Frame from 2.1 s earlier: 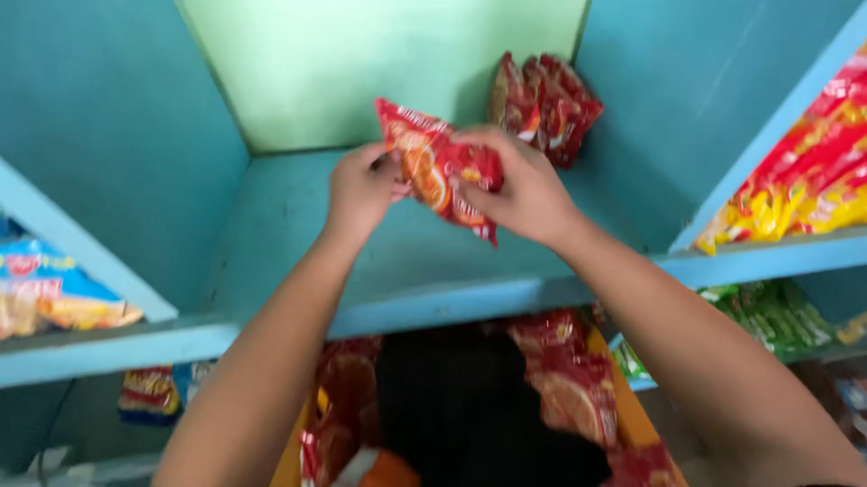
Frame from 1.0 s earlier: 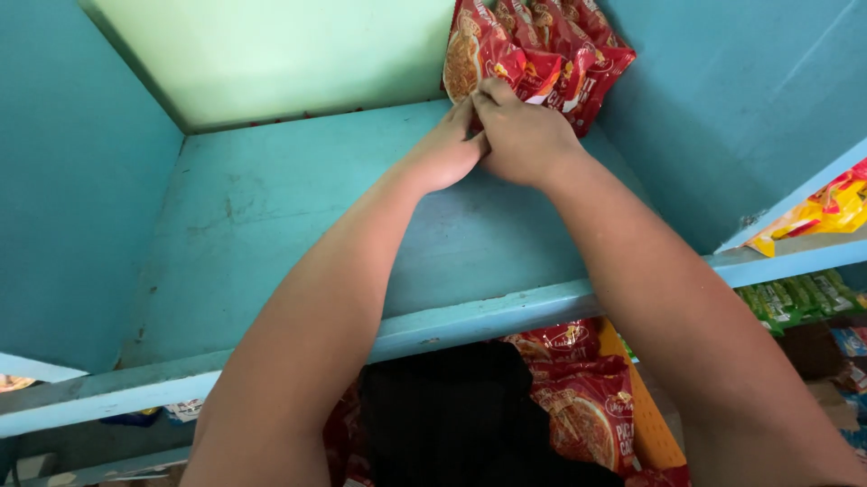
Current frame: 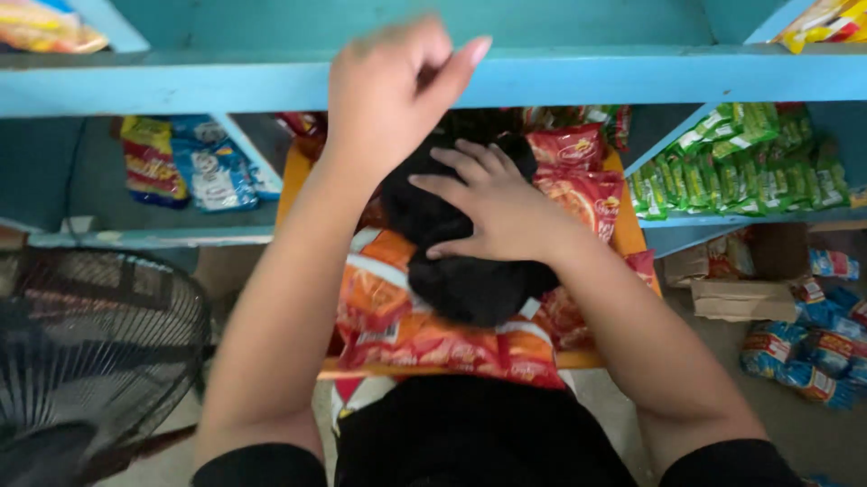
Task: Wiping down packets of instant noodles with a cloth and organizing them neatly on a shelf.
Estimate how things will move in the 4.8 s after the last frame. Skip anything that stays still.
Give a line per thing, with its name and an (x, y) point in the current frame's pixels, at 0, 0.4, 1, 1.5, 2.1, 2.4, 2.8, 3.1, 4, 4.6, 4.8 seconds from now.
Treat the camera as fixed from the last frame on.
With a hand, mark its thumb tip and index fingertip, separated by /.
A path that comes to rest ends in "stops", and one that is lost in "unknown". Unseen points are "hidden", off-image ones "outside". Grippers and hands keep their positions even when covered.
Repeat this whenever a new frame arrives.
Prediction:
black cloth: (458, 243) (491, 250) (510, 254) (494, 270) (491, 266) (567, 219) (502, 294) (517, 279) (515, 305) (541, 322) (526, 309)
red instant noodle packet: hidden (334, 242) (341, 216) (348, 187) (390, 130) (407, 147) (452, 171) (485, 201) (473, 200) (514, 169) (472, 221)
left hand: (478, 47)/(425, 82) (348, 183)/(335, 184) (339, 202)/(340, 207) (329, 212)/(315, 204) (381, 156)/(355, 97) (404, 158)/(386, 109) (469, 236)/(468, 185) (494, 242)/(494, 181) (484, 248)/(483, 193) (474, 264)/(479, 196) (477, 254)/(493, 178)
right hand: (438, 256)/(418, 177) (528, 227)/(506, 193) (540, 184)/(533, 177) (485, 233)/(469, 184) (497, 264)/(471, 246) (731, 119)/(714, 100) (471, 208)/(461, 166) (542, 150)/(547, 110) (500, 203)/(489, 156) (440, 245)/(421, 197) (506, 206)/(494, 153)

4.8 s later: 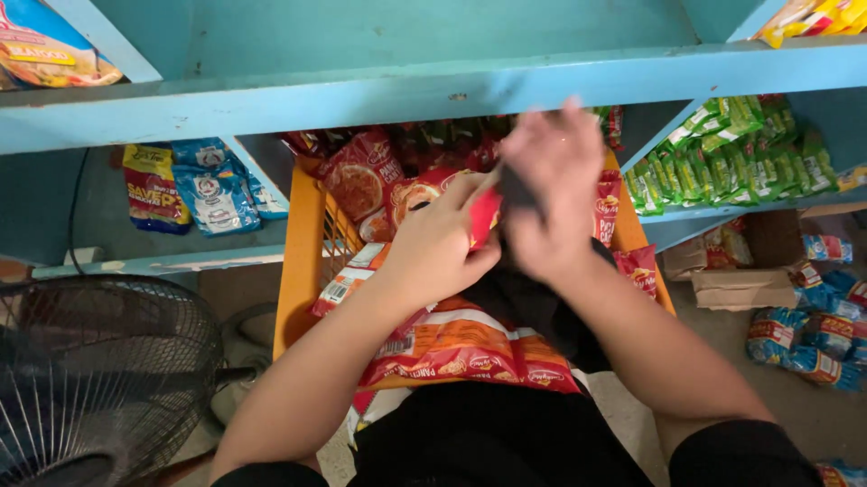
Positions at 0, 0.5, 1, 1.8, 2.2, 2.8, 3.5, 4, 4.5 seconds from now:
black cloth: (542, 291) (530, 290) (568, 263) (517, 280) (522, 269) (525, 287) (529, 265) (527, 263) (526, 274)
red instant noodle packet: (485, 210) (473, 203) (515, 156) (484, 194) (478, 189) (471, 193) (485, 197) (472, 198) (450, 168)
left hand: (490, 244)/(503, 168) (487, 248)/(489, 183) (486, 235)/(478, 181) (473, 201)/(495, 168) (457, 186)/(484, 162) (471, 198)/(491, 153) (458, 201)/(479, 218) (450, 201)/(472, 185) (408, 151)/(444, 149)
right hand: (516, 194)/(504, 141) (501, 224)/(488, 148) (443, 253)/(432, 209) (509, 178)/(527, 108) (523, 141)/(539, 91) (492, 201)/(517, 117) (554, 126)/(553, 100) (526, 151)/(546, 129) (482, 175)/(486, 153)

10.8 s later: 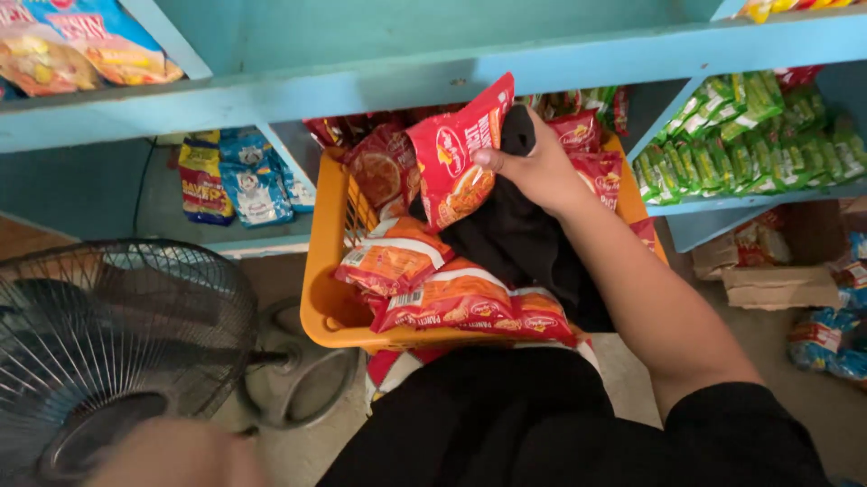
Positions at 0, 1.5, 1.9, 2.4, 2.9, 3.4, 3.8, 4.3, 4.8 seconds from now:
black cloth: (528, 243) (530, 254) (533, 257) (535, 254) (535, 259) (557, 259) (551, 269) (553, 215) (531, 256)
red instant noodle packet: (461, 153) (473, 146) (462, 146) (482, 156) (433, 137) (463, 182) (482, 217) (461, 154) (484, 192)
left hand: (194, 430)/(138, 377) (450, 145)/(473, 137) (441, 147)/(462, 136) (469, 180)/(490, 167) (415, 139)/(444, 130) (314, 139)/(439, 132) (516, 246)/(496, 147) (467, 183)/(428, 149) (495, 218)/(479, 174)
right hand: (472, 162)/(489, 118) (493, 158)/(517, 92) (477, 169)/(486, 109) (522, 134)/(537, 83) (457, 193)/(469, 133) (527, 180)/(524, 141) (489, 227)/(498, 181) (652, 150)/(659, 79) (517, 150)/(523, 104)

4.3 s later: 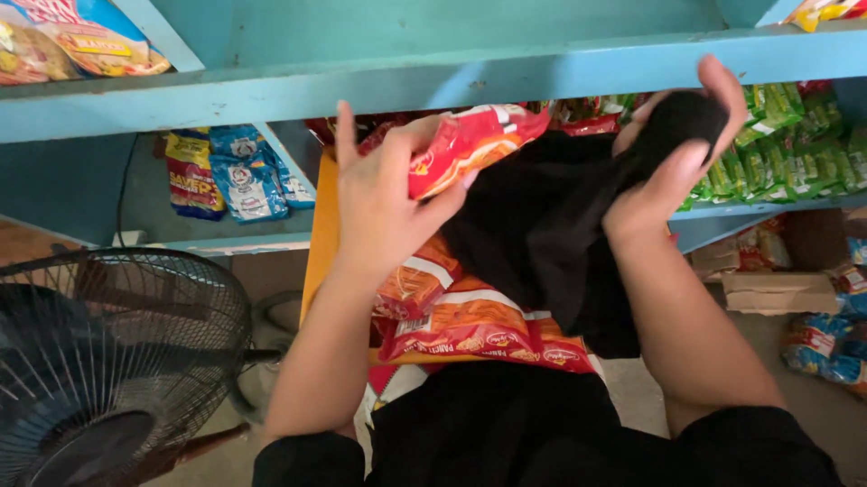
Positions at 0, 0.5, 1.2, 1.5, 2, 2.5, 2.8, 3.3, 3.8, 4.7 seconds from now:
black cloth: (569, 216) (541, 258) (544, 277) (534, 258) (534, 258) (542, 263) (548, 271) (533, 257) (534, 256) (538, 266)
red instant noodle packet: (471, 146) (494, 188) (471, 164) (478, 191) (473, 188) (478, 198) (476, 190) (490, 197) (492, 198) (477, 199)
left hand: (476, 178)/(435, 140) (504, 217)/(489, 169) (483, 176)/(480, 141) (461, 186)/(480, 135) (455, 143)/(465, 185) (444, 152)/(492, 158) (450, 161)/(497, 187) (480, 173)/(503, 130) (485, 164)/(518, 145) (445, 160)/(496, 197)
right hand: (686, 152)/(696, 70) (531, 143)/(540, 92) (487, 210)/(493, 148) (517, 141)/(528, 91) (505, 158)/(528, 141) (513, 147)/(527, 126) (482, 185)/(494, 158) (511, 150)/(529, 132) (526, 141)/(543, 128) (496, 163)/(511, 143)

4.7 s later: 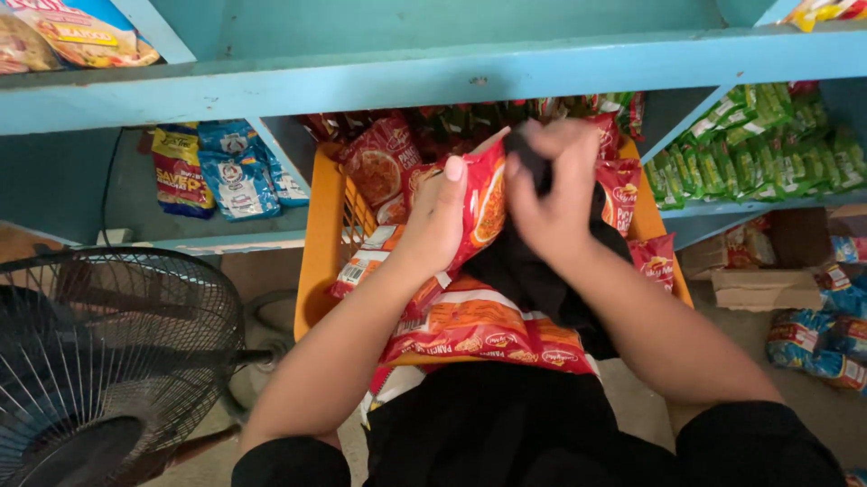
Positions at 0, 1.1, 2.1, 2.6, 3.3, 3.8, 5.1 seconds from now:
black cloth: (542, 268) (570, 238) (535, 251) (544, 256) (542, 257) (569, 215) (552, 262)
red instant noodle packet: (481, 200) (465, 172) (482, 195) (473, 181) (453, 173) (461, 153) (452, 160)
left hand: (448, 160)/(500, 198) (435, 142)/(501, 161) (489, 169)/(498, 132) (432, 170)/(447, 148) (421, 151)/(433, 129) (357, 115)/(452, 112) (412, 142)/(445, 128)
right hand: (499, 163)/(515, 143) (462, 215)/(462, 181) (518, 136)/(524, 107) (532, 119)/(516, 112) (499, 190)/(492, 151) (445, 242)/(452, 222) (477, 183)/(472, 169)

